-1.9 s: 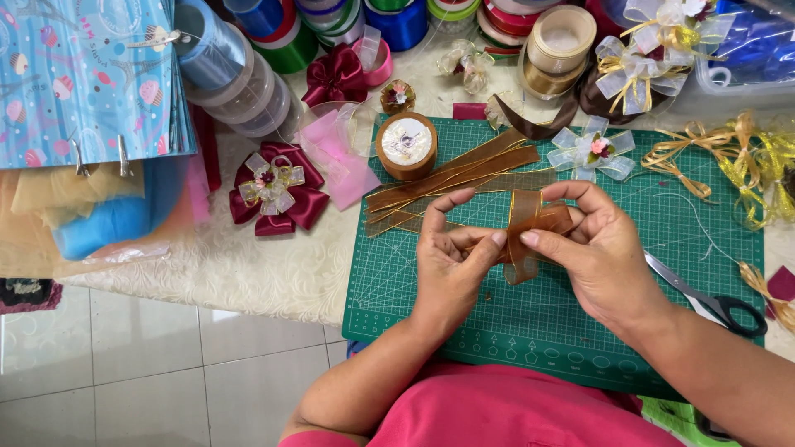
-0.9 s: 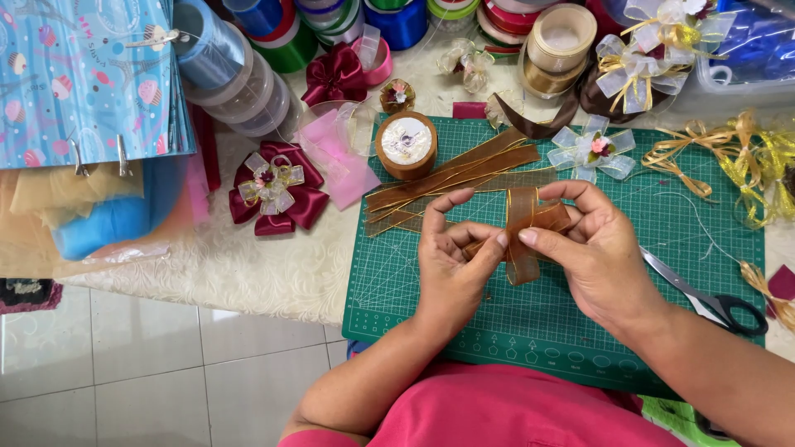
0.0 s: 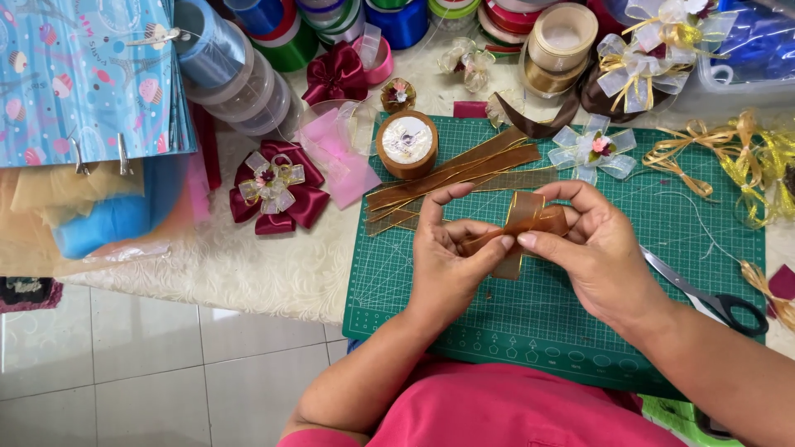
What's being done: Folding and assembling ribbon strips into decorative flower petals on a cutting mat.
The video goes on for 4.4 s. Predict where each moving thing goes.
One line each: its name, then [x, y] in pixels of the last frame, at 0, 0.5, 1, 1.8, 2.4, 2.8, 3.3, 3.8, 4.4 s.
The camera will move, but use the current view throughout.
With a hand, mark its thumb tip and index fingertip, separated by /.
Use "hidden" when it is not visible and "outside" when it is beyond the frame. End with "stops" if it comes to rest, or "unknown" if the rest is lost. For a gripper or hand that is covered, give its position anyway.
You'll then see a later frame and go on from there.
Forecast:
brown organza ribbon bow: [519, 228] [515, 227] [471, 214] [534, 264] [410, 186] [405, 179] [471, 195] [508, 229] [476, 217]
brown gold-edged ribbon strip: hidden hidden [520, 246] [503, 247] [523, 250] [521, 244] [502, 232] [533, 230] [501, 227]
left hand: [508, 239]/[472, 193] [514, 240]/[472, 197] [468, 222]/[428, 187] [526, 269]/[514, 231] [401, 193]/[386, 175] [393, 182]/[375, 167] [462, 205]/[437, 176] [508, 243]/[469, 191] [469, 230]/[458, 195]
right hand: [525, 239]/[538, 198] [526, 230]/[544, 195] [564, 230]/[560, 192] [561, 293]/[549, 273] [612, 326]/[605, 302] [621, 310]/[586, 299] [524, 261]/[505, 258] [499, 253]/[500, 241] [519, 233]/[515, 224]

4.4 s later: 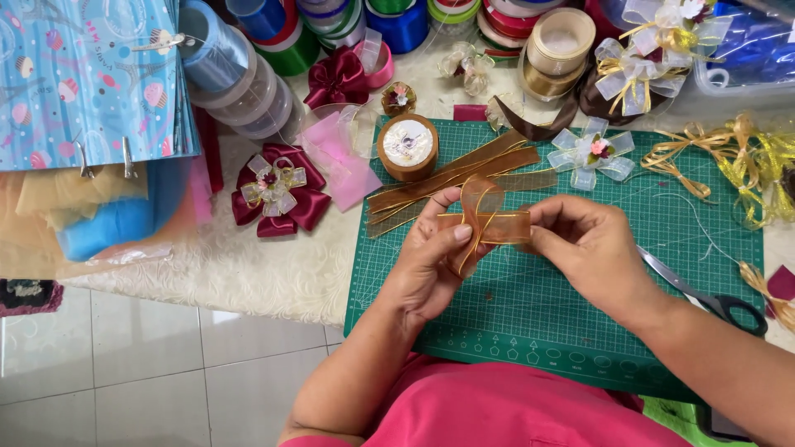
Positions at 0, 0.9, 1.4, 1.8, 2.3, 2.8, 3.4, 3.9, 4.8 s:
brown organza ribbon bow: [478, 217] [499, 223] [495, 220] [497, 219] [502, 224] [507, 223] [511, 222] [507, 221] [524, 215]
brown gold-edged ribbon strip: [503, 227] [524, 229] [526, 218] [528, 215] [530, 212] [532, 210] [537, 208] [533, 206] [683, 226]
left hand: [471, 230]/[460, 195] [492, 226]/[471, 193] [487, 223]/[457, 200] [490, 224]/[455, 204] [497, 228]/[454, 208] [498, 226]/[458, 207] [504, 225]/[463, 204] [500, 224]/[459, 203] [522, 221]/[481, 199]
right hand: [521, 233]/[517, 224] [531, 248]/[540, 238] [519, 247]/[533, 232] [525, 241]/[535, 238] [528, 233]/[538, 224] [528, 237]/[538, 225] [527, 239]/[538, 221] [520, 234]/[536, 215] [633, 238]/[640, 259]

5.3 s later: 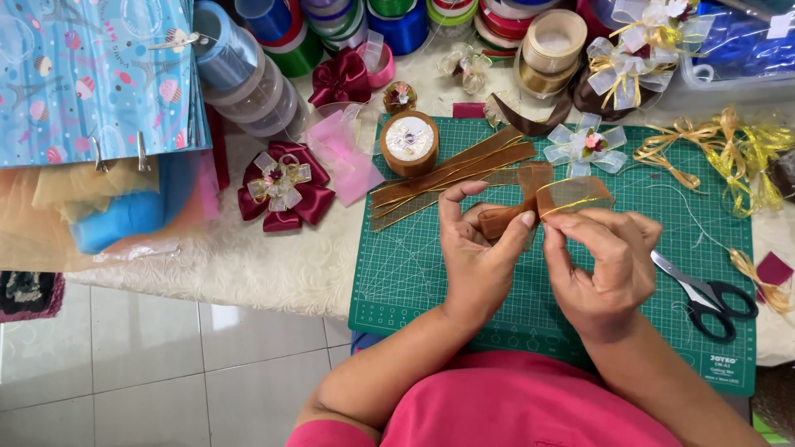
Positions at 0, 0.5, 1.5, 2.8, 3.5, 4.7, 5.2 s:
brown organza ribbon bow: [517, 209] [520, 213] [505, 217] [525, 227] stops
brown gold-edged ribbon strip: [575, 195] [571, 192] [541, 206] [546, 256] [547, 256] stops
left hand: [527, 217]/[486, 191] [528, 222]/[490, 195] [509, 211]/[480, 190] [532, 234]/[504, 198] stops
right hand: [552, 217]/[565, 227] [544, 219]/[558, 224] [542, 237]/[519, 252] [547, 236]/[551, 235] [552, 228]/[549, 233] stops

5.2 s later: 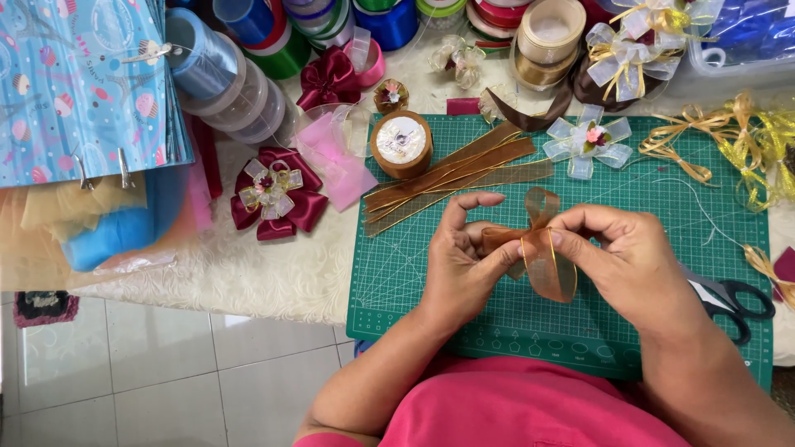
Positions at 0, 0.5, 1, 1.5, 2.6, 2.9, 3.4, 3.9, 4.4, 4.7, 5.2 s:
brown organza ribbon bow: [524, 233] [519, 233] [514, 235] [512, 236] [502, 221] [521, 236] [523, 248] [525, 251] [524, 246] [531, 245] [522, 236]
brown gold-edged ribbon strip: [549, 266] [546, 263] [546, 262] [545, 262] [507, 243] [530, 239] hidden hidden hidden hidden hidden
left hand: [524, 245]/[500, 206] [523, 244]/[501, 205] [525, 243]/[500, 206] [536, 253]/[498, 200] [502, 223]/[461, 187] [522, 244]/[488, 200] [528, 257]/[504, 203] [529, 261]/[508, 206] [530, 266]/[501, 199] [526, 259]/[502, 199] [519, 240]/[486, 191]
right hand: [550, 231]/[547, 243] [549, 230]/[547, 240] [546, 230]/[546, 235] [539, 231]/[542, 238] [526, 267]/[534, 266] [540, 245]/[551, 244] [540, 253]/[548, 245] [541, 254]/[549, 237] [537, 248]/[556, 211] [566, 246]/[531, 191] [532, 247]/[527, 238]

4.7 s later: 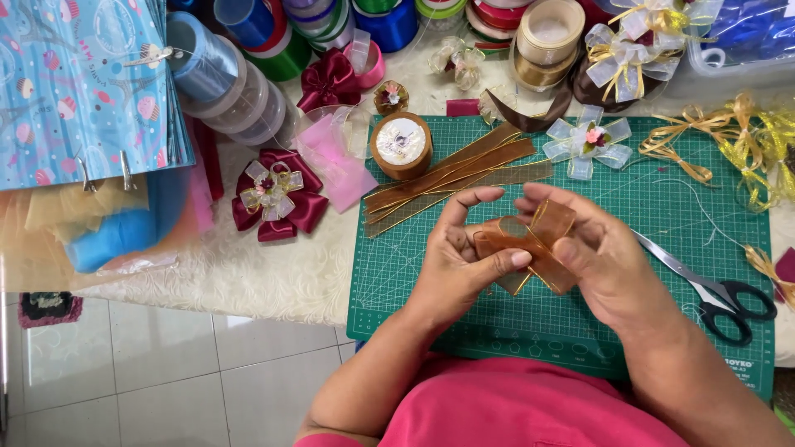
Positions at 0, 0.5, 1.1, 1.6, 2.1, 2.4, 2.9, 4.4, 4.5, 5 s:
brown organza ribbon bow: [529, 245] [521, 235] [524, 236] [526, 236] [512, 237] [500, 231] [492, 222] [616, 55] [599, 47] [614, 69]
needle with white thread: [701, 209] [701, 209] [701, 209] [701, 209] [701, 209] [647, 181] [653, 183] [664, 119] [714, 127] [659, 122]
left hand: [524, 258]/[500, 198] [517, 239]/[485, 191] [520, 243]/[493, 196] [524, 243]/[491, 192] [506, 242]/[475, 194] [495, 238]/[464, 187] [492, 227]/[454, 170] [604, 80]/outside [599, 72]/outside [613, 94]/outside
right hand: [563, 245]/[529, 190] [531, 246]/[526, 237] [532, 240]/[524, 233] [533, 239]/[525, 232] [557, 266]/[547, 217] [647, 187]/[653, 173] [676, 195]/[666, 207] [650, 128]/[632, 100] [708, 127]/[696, 95] [663, 140]/[650, 101]

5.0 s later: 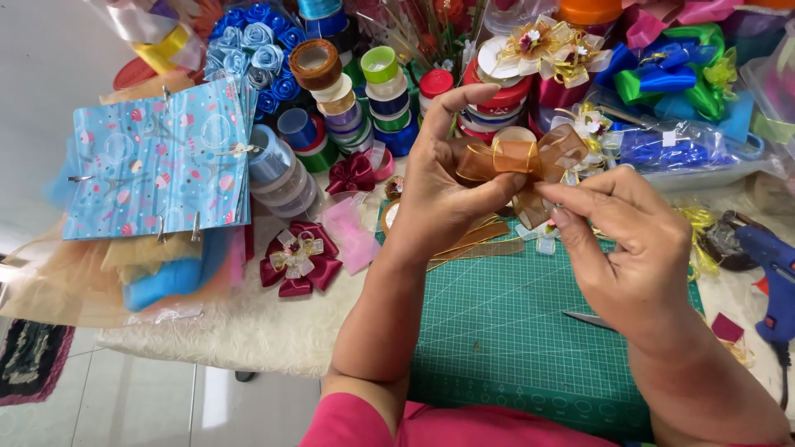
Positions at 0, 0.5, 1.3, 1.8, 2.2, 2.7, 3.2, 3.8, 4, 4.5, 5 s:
brown organza ribbon bow: [523, 165] [527, 167] [529, 169] [530, 170] [533, 198] [533, 201] [530, 201] [527, 211] [525, 212] [523, 202] [532, 189]
left hand: [524, 177]/[496, 97] [533, 184]/[507, 102] [539, 182]/[514, 112] [543, 178]/[512, 108] [529, 209]/[533, 130] [521, 211]/[530, 129] [508, 206]/[529, 131] [508, 213]/[535, 139] [519, 214]/[534, 141] [511, 204]/[529, 110] [512, 194]/[534, 98]
right hand: [558, 203]/[546, 182] [568, 199]/[560, 179] [569, 193]/[556, 178] [559, 189]/[576, 144] [549, 226]/[519, 171] [546, 224]/[529, 201] [550, 229]/[530, 204] [551, 235]/[528, 218] [548, 237]/[528, 223] [540, 215]/[524, 206] [552, 201]/[528, 183]

